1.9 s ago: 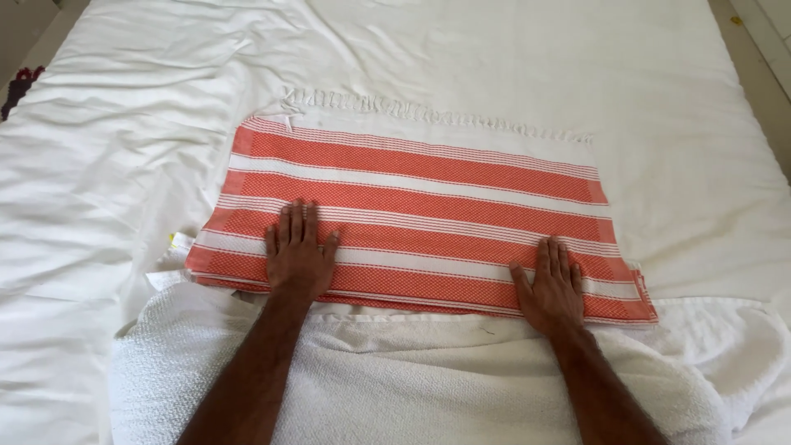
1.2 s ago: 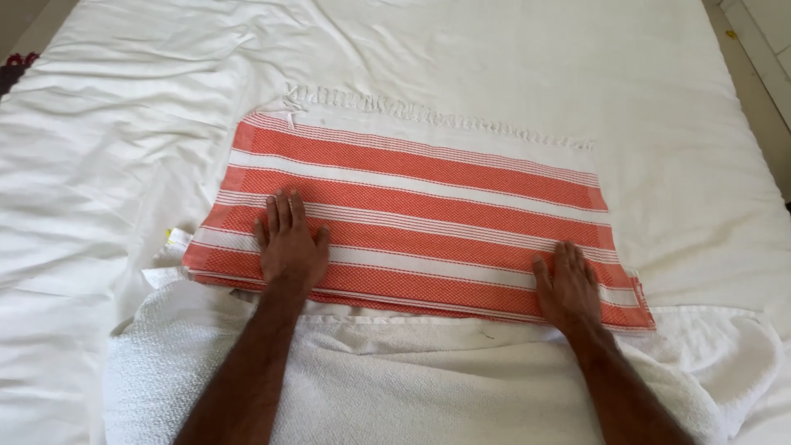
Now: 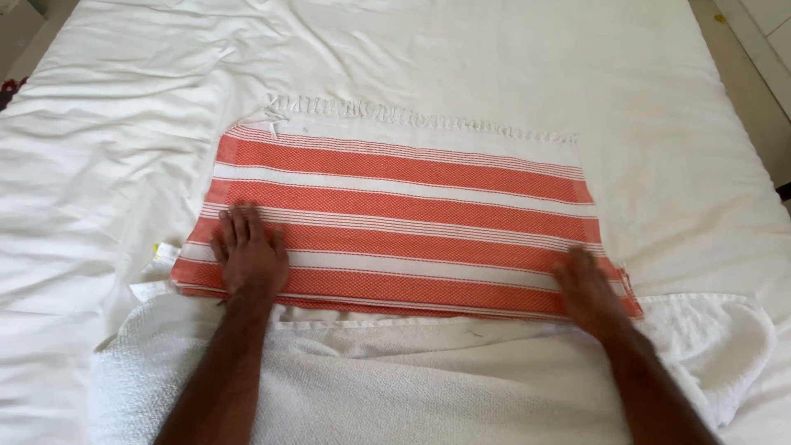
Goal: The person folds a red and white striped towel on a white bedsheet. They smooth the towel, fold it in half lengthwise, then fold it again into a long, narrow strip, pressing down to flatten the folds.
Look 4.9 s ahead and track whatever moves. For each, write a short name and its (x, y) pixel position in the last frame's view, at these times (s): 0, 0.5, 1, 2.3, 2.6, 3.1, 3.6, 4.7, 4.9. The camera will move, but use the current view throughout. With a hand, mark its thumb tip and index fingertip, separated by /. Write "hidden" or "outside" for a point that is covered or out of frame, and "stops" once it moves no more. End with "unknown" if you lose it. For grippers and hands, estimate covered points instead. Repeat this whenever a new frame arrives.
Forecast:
left hand: (276, 228)/(240, 205) (267, 228)/(225, 215) (272, 228)/(228, 197) (324, 227)/(301, 192) (332, 226)/(316, 191) (301, 209)/(272, 180) (345, 226)/(324, 186) (379, 231)/(379, 196) (375, 223)/(370, 188)
right hand: (560, 265)/(579, 250) (559, 267)/(594, 255) (547, 244)/(589, 232) (500, 241)/(523, 214) (491, 241)/(506, 213) (516, 234)/(540, 212) (485, 235)/(502, 208) (390, 237)/(393, 206) (380, 224)/(392, 189)

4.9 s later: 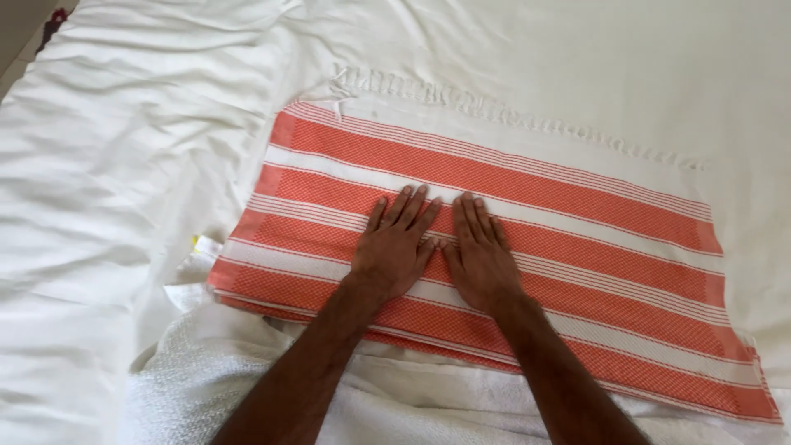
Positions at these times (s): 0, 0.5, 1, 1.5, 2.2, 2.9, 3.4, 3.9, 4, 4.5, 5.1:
left hand: (438, 240)/(436, 197) (419, 223)/(417, 181) (394, 204)/(369, 165) (379, 201)/(345, 165) (347, 192)/(303, 162) (330, 186)/(292, 154) (321, 187)/(280, 159) (318, 188)/(277, 160) (316, 189)/(275, 160) (309, 208)/(276, 167) (252, 171)/(244, 178)
right hand: (443, 240)/(461, 200) (435, 231)/(457, 195) (434, 228)/(464, 189) (466, 243)/(497, 206) (518, 254)/(557, 222) (578, 260)/(618, 230) (621, 262)/(663, 239) (645, 270)/(691, 251) (644, 273)/(689, 254) (657, 297)/(692, 264) (715, 274)/(716, 279)

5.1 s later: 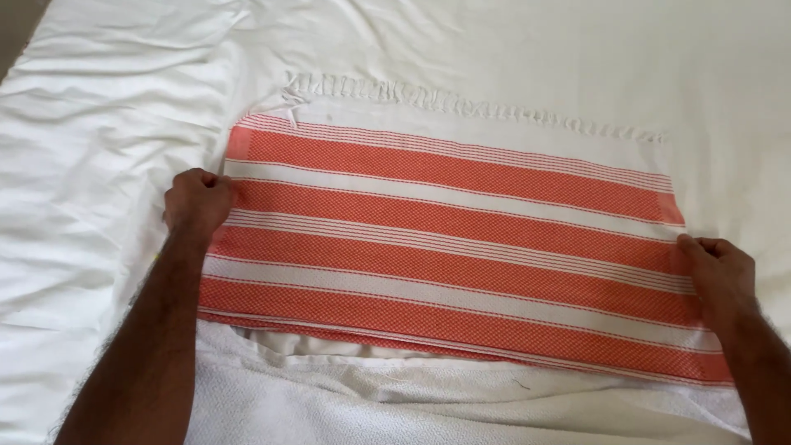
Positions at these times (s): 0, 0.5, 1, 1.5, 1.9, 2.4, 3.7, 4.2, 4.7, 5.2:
red and white striped towel: (452, 229) (448, 244) (443, 270) (440, 279) (443, 289) stops
left hand: (230, 182)/(224, 190) (192, 194)/(196, 207) (198, 240)/(195, 243) (194, 230)/(194, 234) (188, 256)/(175, 266) (320, 262)/(302, 216) (310, 249)/(273, 210) (283, 247)/(238, 224) (271, 233)/(218, 209) (341, 259)/(312, 220)
right hand: (683, 241)/(686, 246) (727, 265)/(717, 264) (715, 307)/(704, 310) (699, 299)/(694, 304) (720, 324)/(721, 336) (548, 280)/(565, 247) (513, 284)/(540, 244) (516, 296)/(553, 262) (550, 286)/(598, 269) (483, 304)/(516, 262)

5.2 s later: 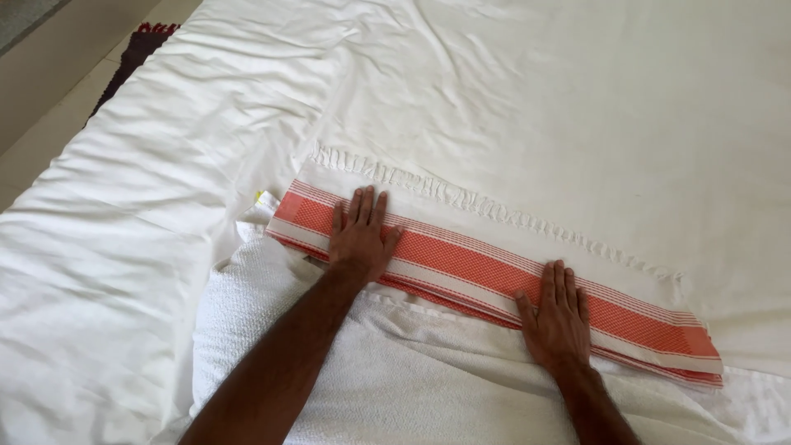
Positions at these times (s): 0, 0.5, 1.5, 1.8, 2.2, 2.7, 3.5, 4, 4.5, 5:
left hand: (402, 227)/(382, 190) (373, 197)/(342, 172) (401, 204)/(394, 171) (408, 210)/(406, 184) (408, 225)/(398, 191) (387, 227)/(362, 193) (451, 272)/(441, 224) (454, 247)/(441, 207) (459, 238)/(450, 202) (477, 244)/(479, 212)
right hand: (518, 292)/(552, 264) (535, 278)/(578, 264) (421, 219)/(439, 191) (413, 217)/(421, 190) (412, 236)/(430, 207) (424, 264)/(459, 234) (474, 272)/(510, 247) (492, 261)/(517, 239) (480, 254)/(504, 226) (483, 247)/(497, 217)

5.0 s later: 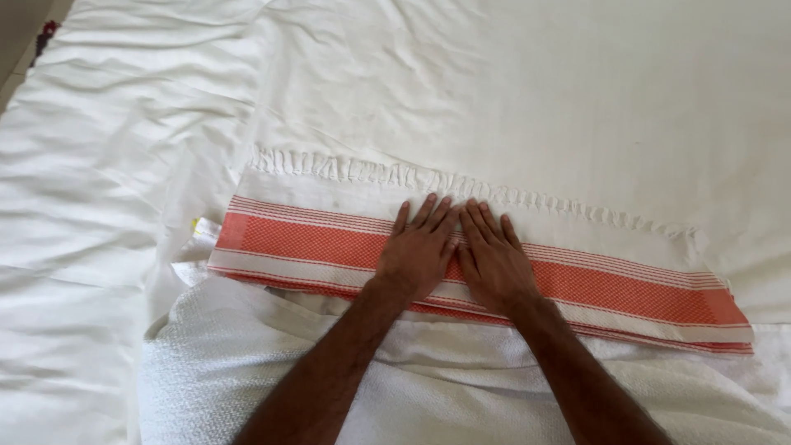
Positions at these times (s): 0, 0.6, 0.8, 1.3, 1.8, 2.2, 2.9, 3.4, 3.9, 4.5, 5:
left hand: (454, 240)/(451, 203) (444, 235)/(428, 194) (469, 261)/(467, 219) (458, 258)/(444, 214) (467, 257)/(462, 214) (454, 243)/(436, 203) (511, 246)/(502, 206) (531, 263)/(521, 224) (516, 271)/(496, 227) (539, 285)/(528, 240) (537, 264)/(514, 220)
right hand: (461, 243)/(471, 205) (472, 253)/(501, 217) (473, 259)/(493, 222) (489, 267)/(532, 233) (513, 264)/(537, 223) (534, 258)/(567, 226) (538, 244)/(560, 210) (535, 259)/(551, 225) (540, 268)/(579, 237) (560, 274)/(608, 249) (559, 257)/(600, 233)

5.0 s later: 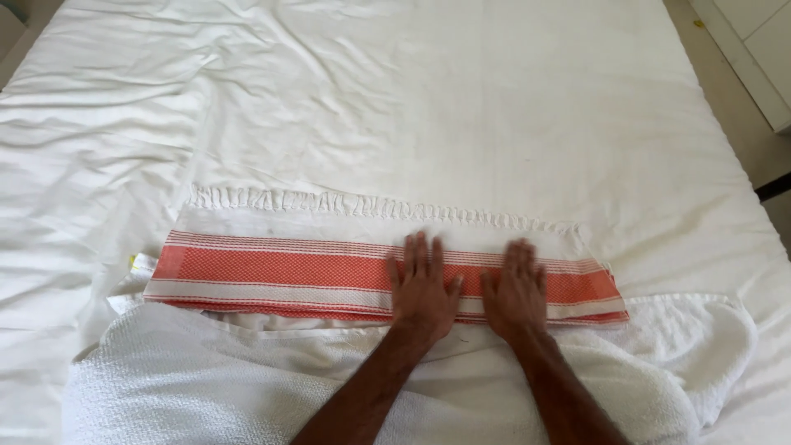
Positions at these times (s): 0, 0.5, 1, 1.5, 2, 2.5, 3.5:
red and white striped towel: (389, 265) (389, 265) (389, 265) (389, 265) (389, 265) (389, 265) (383, 285)
left hand: (460, 275)/(438, 236) (439, 262)/(428, 223) (445, 266)/(423, 226) (426, 270)/(411, 232) (399, 265)/(378, 229) (328, 258)/(304, 224) (161, 206)/(154, 209)
right hand: (482, 268)/(516, 244) (481, 261)/(504, 236) (499, 266)/(530, 238) (520, 265)/(557, 246) (539, 266)/(585, 253) (546, 276)/(604, 271) (599, 244)/(603, 245)

